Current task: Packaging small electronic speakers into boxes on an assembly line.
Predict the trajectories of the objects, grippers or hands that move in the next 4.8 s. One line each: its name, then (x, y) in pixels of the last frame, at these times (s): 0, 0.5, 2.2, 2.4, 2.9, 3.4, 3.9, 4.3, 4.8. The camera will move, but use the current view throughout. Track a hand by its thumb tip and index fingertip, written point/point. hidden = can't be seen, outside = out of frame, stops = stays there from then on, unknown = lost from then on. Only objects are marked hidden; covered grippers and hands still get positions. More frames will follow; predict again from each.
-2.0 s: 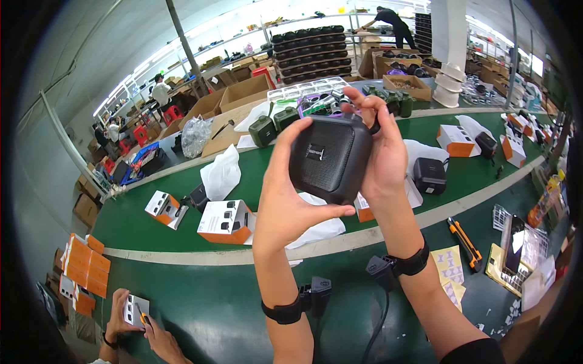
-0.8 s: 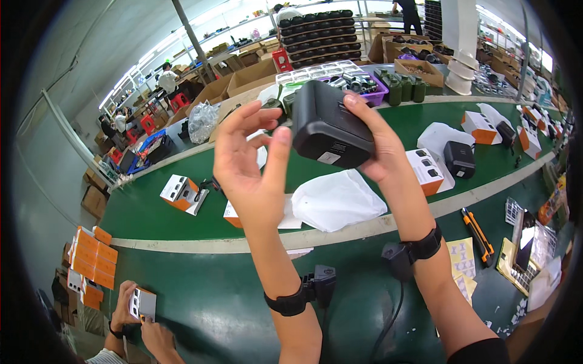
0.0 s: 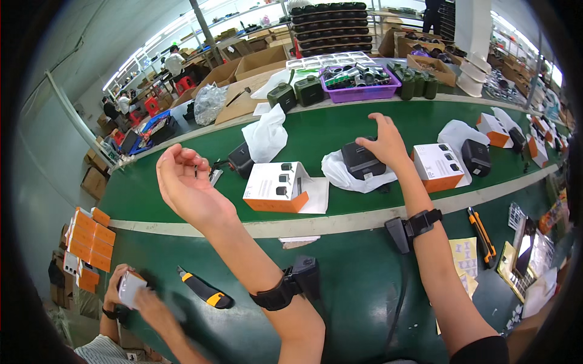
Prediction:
black portable speaker: (241, 159) (233, 168) (368, 163) (359, 119) (360, 117) (272, 127) (293, 137) (296, 138) (301, 138)
left hand: (169, 153)/(179, 148) (141, 194)/(150, 192) (205, 140)/(217, 146) (257, 140)/(261, 140) (344, 162)/(319, 112) (269, 126)/(250, 109) (276, 117)/(276, 109) unknown
right hand: (362, 138)/(374, 117) (242, 162)/(236, 150) (438, 141)/(322, 121) (405, 89)/(331, 91) (388, 90)/(351, 96) (374, 99)/(333, 85) (311, 145)/(316, 102) (306, 144)/(313, 106) (303, 145)/(316, 105)

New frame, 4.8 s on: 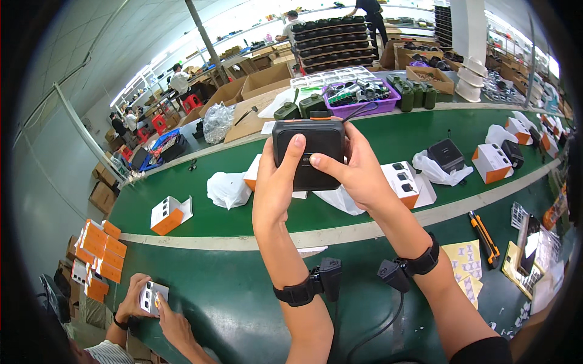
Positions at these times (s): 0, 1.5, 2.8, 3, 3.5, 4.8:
black portable speaker: (309, 154) (445, 155) stops
black portable speaker: hidden hidden (280, 209) (280, 209) (289, 230) (297, 159)
white protective bag: (228, 190) (228, 190) (258, 158) (253, 172) (321, 192) (321, 192)
left hand: (297, 134)/(295, 133) (264, 156)/(264, 156) (224, 161)/(232, 171) (225, 157)/(230, 147) (305, 220)/(291, 214) (258, 133)/(280, 126)
right hand: (310, 160)/(321, 123) (337, 146)/(337, 141) (316, 184)/(316, 172) (310, 198)/(306, 177) (312, 223)/(306, 203) (311, 145)/(310, 135)

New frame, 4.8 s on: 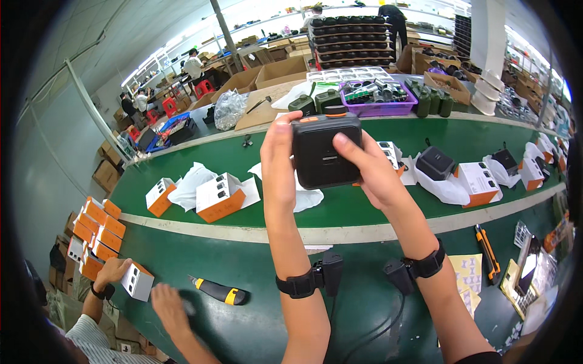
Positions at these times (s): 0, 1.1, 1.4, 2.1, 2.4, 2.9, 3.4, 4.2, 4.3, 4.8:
black portable speaker: (327, 151) (323, 145) (304, 136) (283, 140) (331, 174) (348, 202) stops
black portable speaker: hidden hidden hidden hidden hidden hidden hidden (241, 201) (251, 205) (267, 188)
white protective bag: (189, 187) (189, 187) (189, 187) (189, 187) (189, 187) (189, 187) (189, 187) (243, 178) (249, 178) (261, 178)
left hand: (281, 120)/(303, 116) (270, 129)/(302, 136) (255, 131)/(292, 124) (263, 138)/(280, 129) (346, 176)/(327, 155) (335, 179)/(322, 167) (304, 168)/(295, 165) (254, 172)/(254, 174) (269, 170)/(271, 172) (267, 194)/(257, 190)
right hand: (336, 139)/(333, 128) (354, 128)/(327, 139) (358, 127)/(337, 123) (402, 106)/(372, 98) (410, 100)/(380, 93) (409, 103)/(380, 94) (411, 100)/(383, 91) (402, 101)/(378, 96) (399, 102)/(375, 97) unknown

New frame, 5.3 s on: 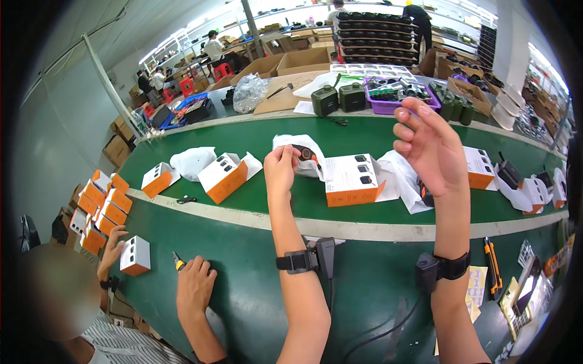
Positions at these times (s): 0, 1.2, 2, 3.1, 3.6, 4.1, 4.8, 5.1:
black portable speaker: (304, 156) (339, 148) (316, 160) (396, 108) (326, 121) (374, 137) (385, 167) (392, 167)
white protective bag: (302, 150) (329, 162) (328, 171) (397, 190) stops
left hand: (289, 144)/(299, 154) (308, 124)/(319, 143) (267, 123)/(283, 133) (357, 131)/(330, 84) (277, 121)/(306, 104) (306, 108)/(336, 106) (336, 135)/(333, 136) (319, 136)/(315, 139)
right hand: (427, 110)/(405, 104) (316, 187)/(323, 191) (346, 184)/(352, 176) (354, 152)/(388, 99) (383, 137)/(385, 114) (401, 112)/(375, 110) (385, 153)/(399, 143) (403, 163)/(416, 159)

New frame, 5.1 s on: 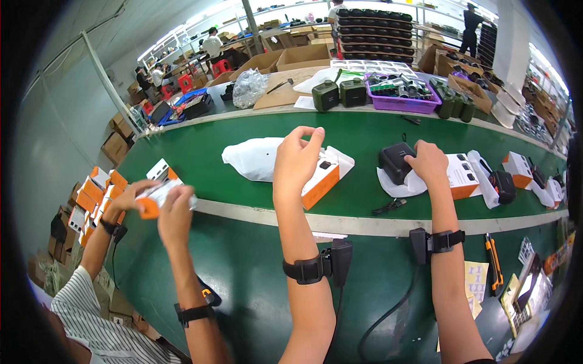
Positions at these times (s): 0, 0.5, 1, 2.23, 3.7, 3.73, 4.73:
black portable speaker: (397, 162) (499, 162) stops
black portable speaker: hidden hidden hidden (322, 178) (396, 168) (394, 160) (482, 123)
white protective bag: (252, 158) (288, 145) (296, 148) (327, 128) stops
white and orange box: (321, 178) (321, 178) (346, 162) (470, 156) stops
left hand: (325, 130)/(320, 134) (294, 162)/(281, 168) (306, 161)/(305, 171) (327, 170)/(301, 156) (364, 170)/(359, 161) (359, 161)/(356, 156) (350, 134)/(344, 125)
right hand: (407, 159)/(420, 155) (401, 146)/(406, 131) (344, 200)/(347, 190) (353, 177)/(357, 157) (384, 134)/(387, 134) (385, 133)/(389, 127) (395, 126)/(390, 115)

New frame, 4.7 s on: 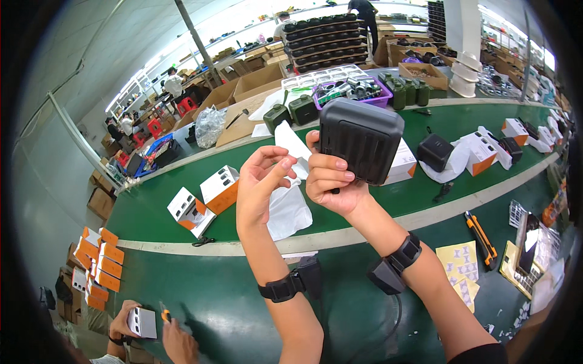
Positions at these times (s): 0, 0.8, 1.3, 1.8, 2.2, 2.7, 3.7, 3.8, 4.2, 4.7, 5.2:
black portable speaker: (360, 141) (354, 170) (385, 166) stops
black portable speaker: hidden hidden hidden (302, 214) (309, 196) (318, 180) (314, 143) (313, 143) (308, 140) (288, 175) (316, 162)
white protective bag: (286, 211) (299, 206) (313, 203) (295, 180) (286, 156) (354, 130) stops
left hand: (290, 161)/(286, 153) (289, 196)/(270, 192) (289, 182)/(287, 187) (265, 154)/(270, 154) (244, 161)/(243, 158) (330, 199)/(302, 180) (300, 173)/(269, 132) (299, 171)/(270, 133) (298, 168)/(314, 136) (244, 181)/(287, 141) (264, 139)/(311, 150)
right hand: (331, 143)/(321, 135) (358, 151)/(371, 145) (339, 159)/(342, 149) (338, 218)/(337, 206) (322, 211)/(332, 202) (334, 179)/(342, 174) (325, 139)/(320, 135) (325, 138)/(321, 132) (318, 157)/(327, 129) (303, 170)/(313, 119) (331, 120)/(316, 133)

